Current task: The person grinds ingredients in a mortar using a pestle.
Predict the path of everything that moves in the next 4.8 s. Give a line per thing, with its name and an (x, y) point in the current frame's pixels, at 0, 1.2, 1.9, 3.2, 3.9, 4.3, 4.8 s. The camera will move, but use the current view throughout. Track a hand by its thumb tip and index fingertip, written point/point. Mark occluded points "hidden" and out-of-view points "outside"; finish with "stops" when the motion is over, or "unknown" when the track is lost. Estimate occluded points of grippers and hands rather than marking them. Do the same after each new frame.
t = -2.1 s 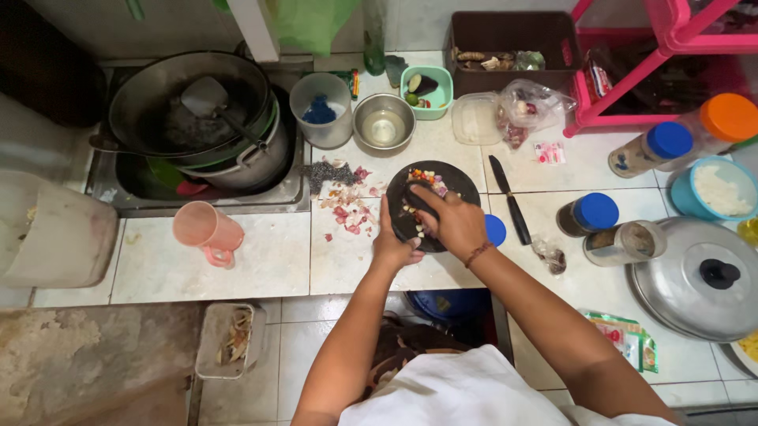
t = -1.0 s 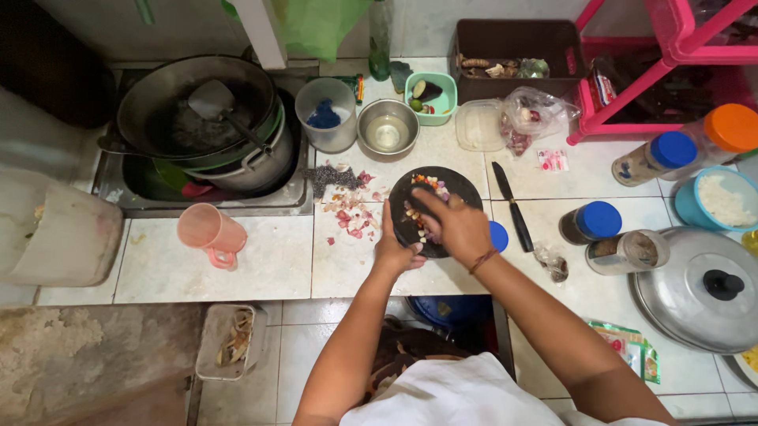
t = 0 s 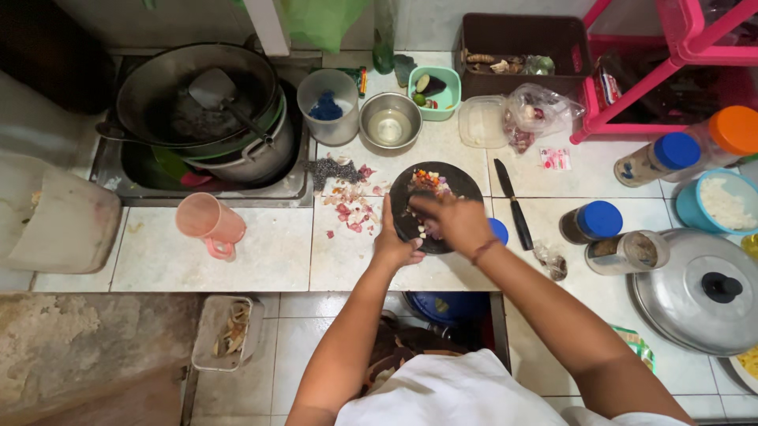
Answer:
dark stone pestle: (426, 209) (421, 206) (421, 198) (421, 198) (442, 178) (432, 188) (432, 215)
left hand: (418, 243)/(384, 198) (415, 243)/(383, 196) (414, 243)/(383, 196) (413, 244)/(382, 198) (422, 247)/(392, 219) (419, 243)/(394, 201) (417, 241)/(394, 197)
right hand: (424, 224)/(412, 197) (419, 219)/(410, 191) (421, 206)/(412, 182) (411, 210)/(409, 184) (438, 190)/(434, 164) (426, 192)/(422, 175) (428, 230)/(421, 201)

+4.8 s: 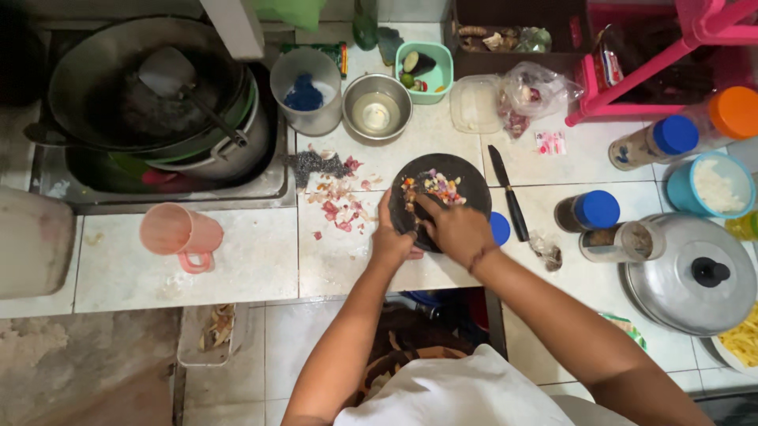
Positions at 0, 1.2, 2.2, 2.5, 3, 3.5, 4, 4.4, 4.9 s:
dark stone pestle: (429, 211) (435, 183) (426, 183) (432, 178) (432, 193) (430, 193) (430, 197) (427, 203) (427, 187)
right hand: (425, 226)/(417, 196) (437, 185)/(435, 166) (423, 185)/(417, 167) (432, 183)/(426, 162) (426, 205)/(421, 173) (425, 205)/(422, 174) (428, 205)/(423, 178) (421, 214)/(418, 182) (424, 195)/(417, 174)

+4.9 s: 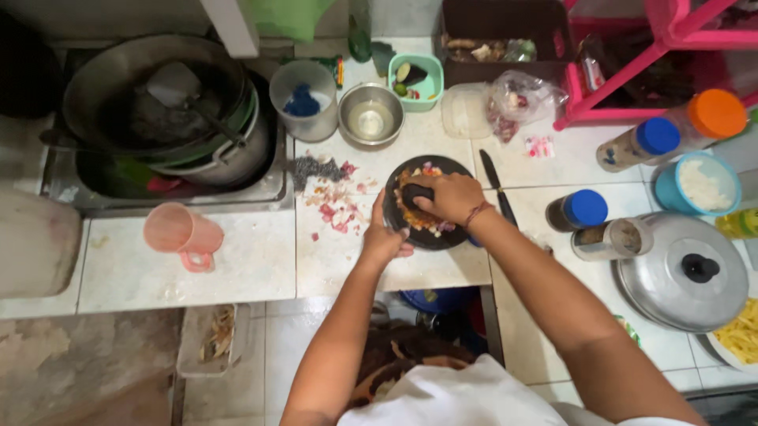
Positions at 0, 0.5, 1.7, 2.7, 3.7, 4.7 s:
dark stone pestle: (420, 195) (419, 173) (414, 193) (424, 205) (432, 172) (415, 206)
right hand: (418, 203)/(411, 183) (416, 176)/(414, 159) (409, 200)/(405, 176) (413, 218)/(410, 191) (427, 181)/(426, 169) (409, 222)/(407, 193)

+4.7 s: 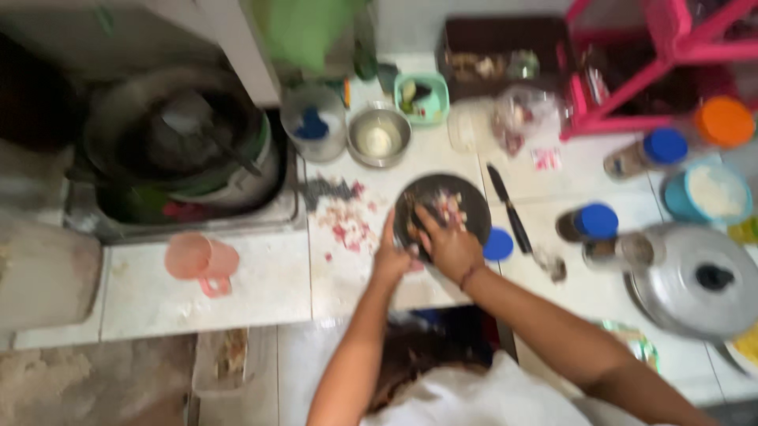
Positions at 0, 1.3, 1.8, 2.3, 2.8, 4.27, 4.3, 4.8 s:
right hand: (420, 239)/(418, 209) (431, 241)/(424, 211) (425, 236)/(419, 208) (423, 236)/(417, 208) (428, 222)/(422, 197) (425, 228)/(424, 197) (425, 228)/(423, 196) (419, 236)/(415, 209)

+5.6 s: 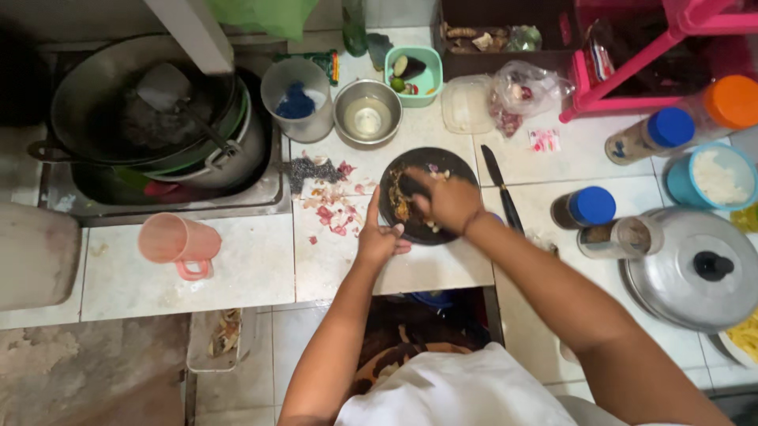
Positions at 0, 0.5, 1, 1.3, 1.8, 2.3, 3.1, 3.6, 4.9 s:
dark stone pestle: (416, 187) (414, 196) (430, 169) (413, 211) (421, 177) (467, 229) (430, 187) (413, 201) (415, 209)
right hand: (413, 193)/(407, 162) (411, 212)/(406, 182) (421, 173)/(419, 155) (411, 222)/(410, 198) (413, 179)/(413, 158) (472, 219)/(462, 214) (426, 182)/(420, 174) (409, 225)/(402, 195) (410, 230)/(396, 203)

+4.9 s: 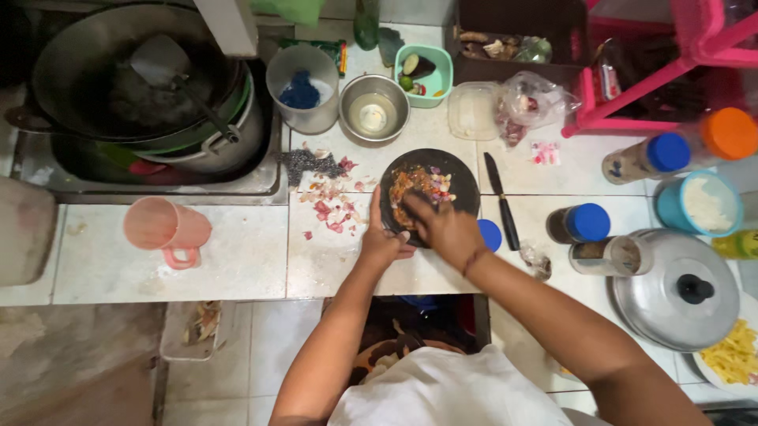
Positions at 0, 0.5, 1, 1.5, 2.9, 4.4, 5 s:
dark stone pestle: (418, 207) (418, 206) (411, 202) (415, 197) (421, 183) (413, 193) (413, 203)
right hand: (412, 228)/(400, 200) (410, 228)/(404, 197) (408, 220)/(404, 187) (411, 208)/(410, 178) (410, 205)/(410, 172) (409, 195)/(407, 171) (410, 221)/(405, 193)

